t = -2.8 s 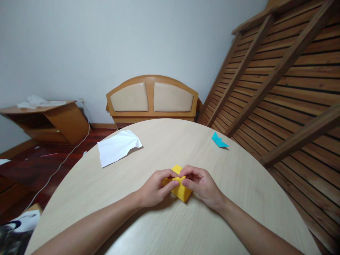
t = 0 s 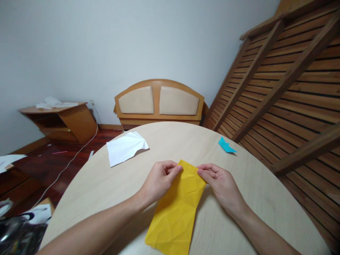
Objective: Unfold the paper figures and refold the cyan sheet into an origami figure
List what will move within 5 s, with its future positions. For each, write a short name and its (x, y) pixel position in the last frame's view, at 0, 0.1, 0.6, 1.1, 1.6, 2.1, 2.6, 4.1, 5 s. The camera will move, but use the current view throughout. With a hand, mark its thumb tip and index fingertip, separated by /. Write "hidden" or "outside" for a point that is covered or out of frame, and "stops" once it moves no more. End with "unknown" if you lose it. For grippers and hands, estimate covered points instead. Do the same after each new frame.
yellow origami paper: (177, 208) (178, 208) (180, 204) (180, 205) (182, 203) (185, 203) (183, 197) (180, 179) (193, 186)
left hand: (186, 166)/(185, 173) (187, 167)/(185, 173) (184, 164)/(185, 169) (183, 164)/(185, 168) (181, 163)/(181, 169) (182, 163)/(181, 169) (177, 159)/(177, 165) (168, 151)/(170, 155) (163, 146)/(166, 147)
right hand: (197, 169)/(195, 170) (197, 169)/(195, 169) (195, 171)/(192, 170) (196, 171)/(192, 170) (201, 165)/(190, 166) (198, 168)/(188, 172) (193, 172)/(187, 175) (192, 170)/(186, 172) (197, 174)/(199, 178)

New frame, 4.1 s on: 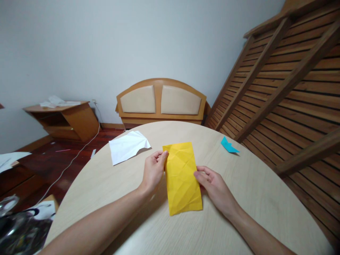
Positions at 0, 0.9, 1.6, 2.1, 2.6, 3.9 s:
yellow origami paper: (182, 178) (195, 186) (198, 200) (200, 215) stops
left hand: (170, 151)/(172, 154) (166, 145)/(168, 146) (180, 161)/(177, 163) (182, 168)/(182, 171) (188, 166)/(187, 170) (187, 171)/(187, 168)
right hand: (195, 170)/(188, 171) (200, 173)/(201, 178) (199, 174)/(196, 167) (198, 186)/(192, 186) (206, 188)/(188, 186) (208, 189)/(190, 184)

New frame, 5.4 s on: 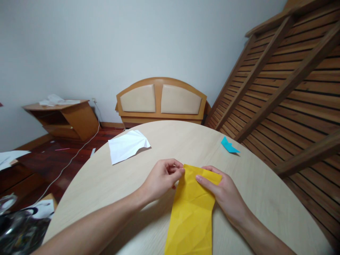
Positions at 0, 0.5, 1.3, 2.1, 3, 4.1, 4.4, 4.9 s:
yellow origami paper: (193, 210) (193, 210) (197, 223) (193, 226) (195, 221) (200, 216) (200, 206) (194, 211)
left hand: (190, 170)/(185, 173) (186, 171)/(184, 173) (190, 183)/(192, 188) (189, 181)/(191, 185) (187, 178)/(193, 181) (194, 172)/(190, 174) (188, 165)/(186, 168) (189, 166)/(188, 170)
right hand: (196, 175)/(197, 173) (196, 174)/(196, 172) (196, 179)/(193, 181) (195, 179)/(192, 183) (196, 181)/(187, 176) (199, 181)/(186, 173) (198, 174)/(194, 171) (192, 178)/(192, 183)

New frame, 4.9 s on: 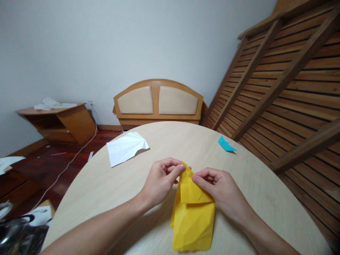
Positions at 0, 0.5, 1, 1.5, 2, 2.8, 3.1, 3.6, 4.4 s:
yellow origami paper: (193, 208) (194, 212) (197, 199) (166, 201) (166, 185) (173, 183) (172, 183) (168, 175) (168, 175)
left hand: (187, 165)/(186, 169) (189, 166)/(186, 169) (195, 186)/(188, 169) (169, 184)/(178, 178) (183, 214)/(182, 196) (174, 202)/(186, 196) (177, 207)/(186, 197) (174, 186)/(171, 192) (171, 185)/(175, 179)
right hand: (190, 177)/(191, 181) (188, 174)/(190, 179) (199, 166)/(201, 170) (193, 183)/(190, 172) (196, 195)/(186, 198) (199, 190)/(195, 192) (199, 199)/(192, 196) (199, 194)/(196, 196) (197, 193)/(189, 188)

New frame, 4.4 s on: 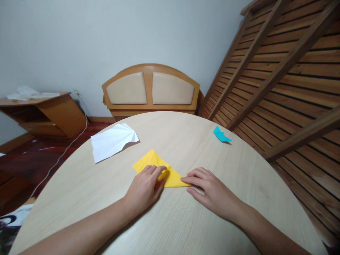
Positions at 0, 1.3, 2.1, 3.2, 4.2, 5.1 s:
left hand: (161, 180)/(166, 174) (163, 179)/(169, 177) (162, 178)/(168, 177) (168, 184)/(169, 180) (164, 183)/(168, 180) (148, 186)/(162, 173)
right hand: (189, 188)/(181, 183) (189, 186)/(179, 186) (186, 187)/(179, 186) (181, 191)/(171, 186) (191, 190)/(185, 189) (174, 200)/(165, 190)

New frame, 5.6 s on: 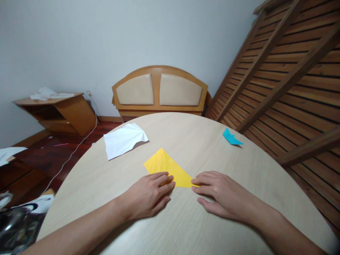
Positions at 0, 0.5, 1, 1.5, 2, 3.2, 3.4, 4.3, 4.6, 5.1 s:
yellow origami paper: (167, 169) (167, 169) (171, 166) (187, 187) (186, 195) (182, 193) (181, 187) (183, 180) (181, 173) (182, 169)
left hand: (169, 198)/(178, 187) (170, 187)/(175, 186) (164, 179)/(170, 178) (182, 192)/(182, 197) (184, 191)/(189, 194) (167, 164)/(164, 164) (165, 161)/(161, 156) (173, 187)/(181, 178) (178, 191)/(178, 190) (178, 187)/(184, 184)
right hand: (200, 198)/(194, 196) (205, 188)/(197, 182) (198, 183)/(194, 184) (196, 175)/(196, 181) (196, 175)/(188, 178) (193, 178)/(191, 166) (192, 174)/(191, 163) (193, 204)/(180, 192) (191, 179)/(188, 176) (179, 197)/(174, 174)

